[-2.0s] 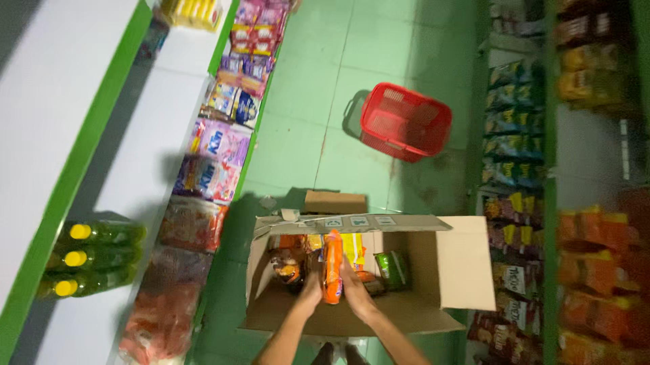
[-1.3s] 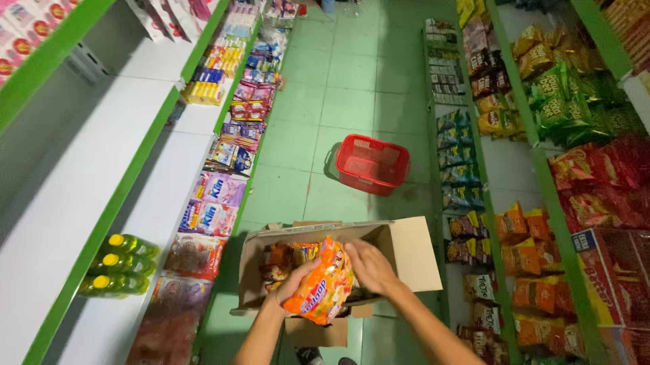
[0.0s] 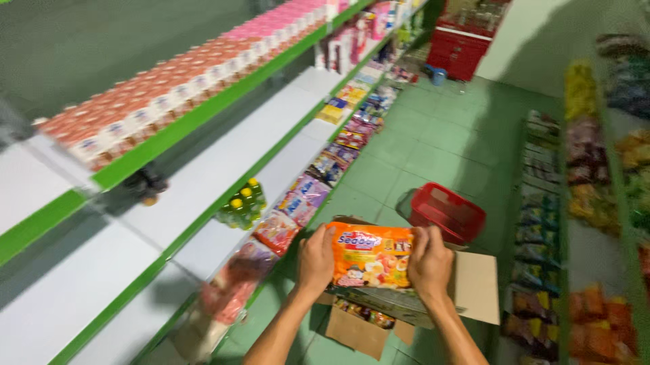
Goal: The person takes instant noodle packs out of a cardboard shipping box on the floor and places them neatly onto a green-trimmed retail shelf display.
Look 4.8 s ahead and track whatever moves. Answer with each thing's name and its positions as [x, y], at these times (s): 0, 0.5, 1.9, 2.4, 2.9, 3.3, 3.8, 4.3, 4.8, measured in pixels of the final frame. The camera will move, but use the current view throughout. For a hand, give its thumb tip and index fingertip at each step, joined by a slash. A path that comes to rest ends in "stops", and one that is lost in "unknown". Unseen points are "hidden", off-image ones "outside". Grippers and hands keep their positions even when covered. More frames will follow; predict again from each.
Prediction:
orange Sedaap noodle pack: [371, 257] [302, 292] outside outside hidden hidden hidden hidden hidden
left hand: [332, 228]/[331, 231] [261, 262]/[274, 267] outside outside unknown
right hand: [420, 228]/[420, 234] [359, 264]/[352, 278] outside outside outside unknown

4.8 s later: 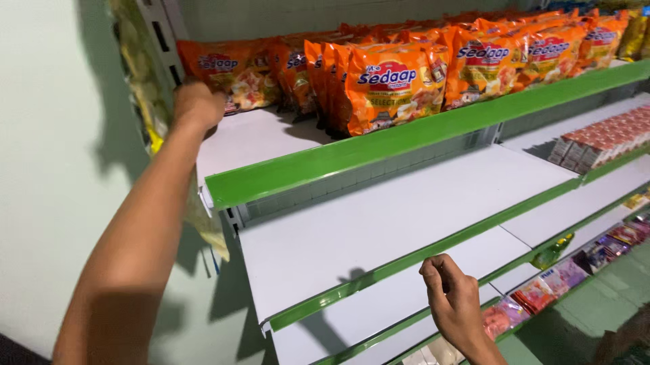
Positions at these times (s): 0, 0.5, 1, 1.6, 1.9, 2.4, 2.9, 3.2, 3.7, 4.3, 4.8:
orange Sedaap noodle pack: [232, 74] [264, 101] hidden hidden hidden hidden hidden hidden hidden hidden hidden
left hand: [225, 93]/[211, 97] [338, 192]/[321, 153] [598, 342]/[578, 300] outside outside outside outside outside outside outside outside
right hand: [426, 266]/[424, 273] [506, 294]/[509, 291] outside outside outside outside outside outside outside outside outside

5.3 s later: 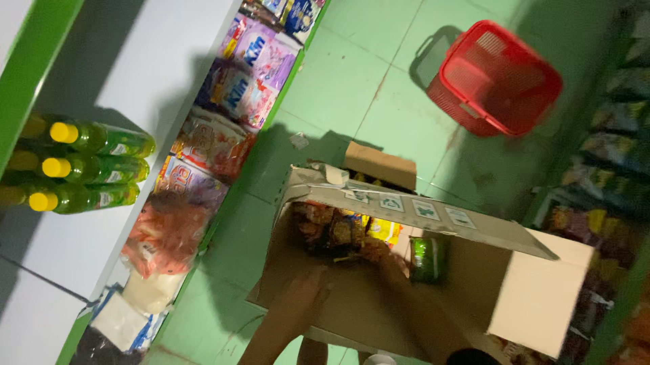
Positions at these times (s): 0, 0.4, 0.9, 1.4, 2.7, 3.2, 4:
orange Sedaap noodle pack: [374, 249] [370, 267] [368, 302] outside outside outside outside
left hand: [332, 287]/[324, 271] [336, 286]/[324, 255] [312, 351]/[325, 321] outside outside outside outside
right hand: [366, 266]/[372, 249] [379, 288]/[394, 255] outside/[406, 362] outside outside outside unknown

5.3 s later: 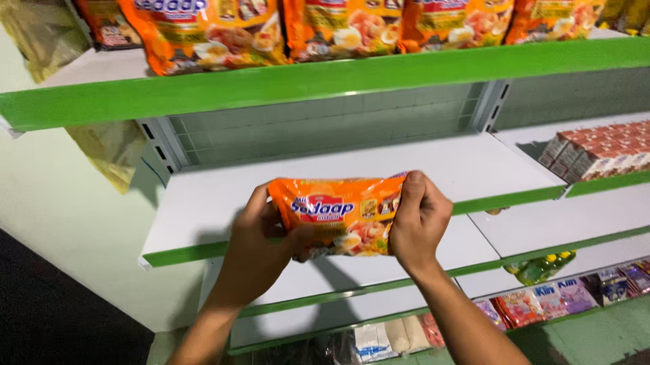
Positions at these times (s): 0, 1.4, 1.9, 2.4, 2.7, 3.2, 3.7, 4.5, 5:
orange Sedaap noodle pack: [338, 216] [103, 16] [96, 15] outside outside hidden hidden hidden hidden
left hand: [312, 229]/[298, 197] [89, 23]/outside [87, 26]/[64, 14] [6, 38]/outside [84, 221]/[70, 185] outside/[340, 345] outside outside outside
right hand: [415, 175]/[402, 202] [270, 245]/[273, 232] [279, 261]/[281, 252] [255, 280]/[267, 264] [256, 331]/[301, 274] outside outside outside outside

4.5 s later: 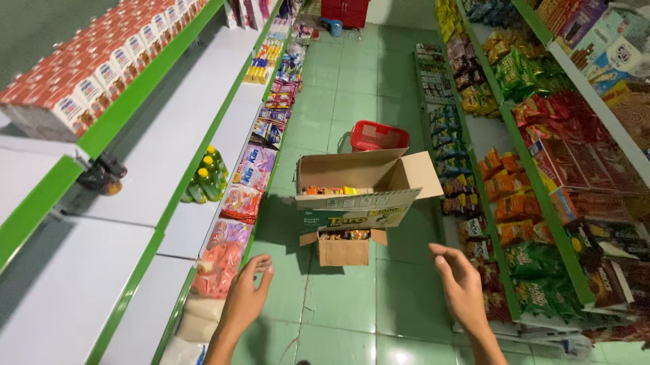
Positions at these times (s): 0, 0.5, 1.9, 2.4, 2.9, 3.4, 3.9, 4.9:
orange Sedaap noodle pack: [313, 191] [313, 191] [313, 191] [313, 191] [317, 184] [321, 177] [348, 152] [384, 118]
left hand: [272, 270]/[268, 257] [295, 222]/[292, 213] [322, 151]/[317, 151] [310, 170]/[304, 167] [318, 158]/[315, 159] [314, 168]/[302, 173] [333, 130]/[325, 135] [369, 88]/[367, 96]
right hand: [438, 259]/[433, 248] [423, 207]/[416, 208] [359, 153]/[363, 153] [331, 188]/[331, 187] [309, 191]/[307, 191] [335, 158]/[337, 160] [358, 126]/[356, 131] [414, 88]/[416, 99]

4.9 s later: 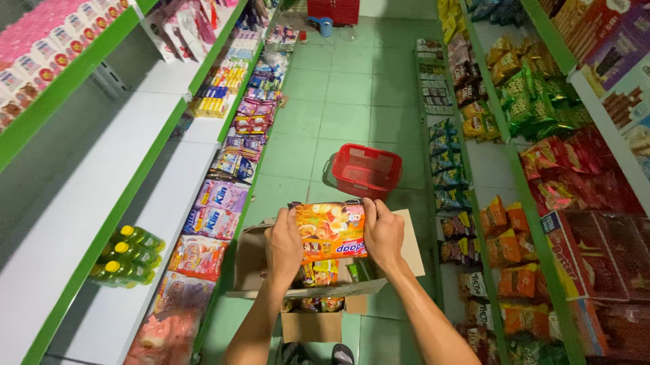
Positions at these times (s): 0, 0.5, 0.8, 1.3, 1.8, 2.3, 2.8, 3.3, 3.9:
orange Sedaap noodle pack: [330, 231] [306, 267] [276, 320] outside outside outside outside outside hidden
left hand: [293, 211]/[293, 219] [255, 252]/[260, 258] [234, 307]/[240, 299] outside outside outside outside outside unknown
right hand: [367, 201]/[370, 213] [348, 243]/[347, 248] [323, 295]/[322, 298] outside outside outside outside unknown

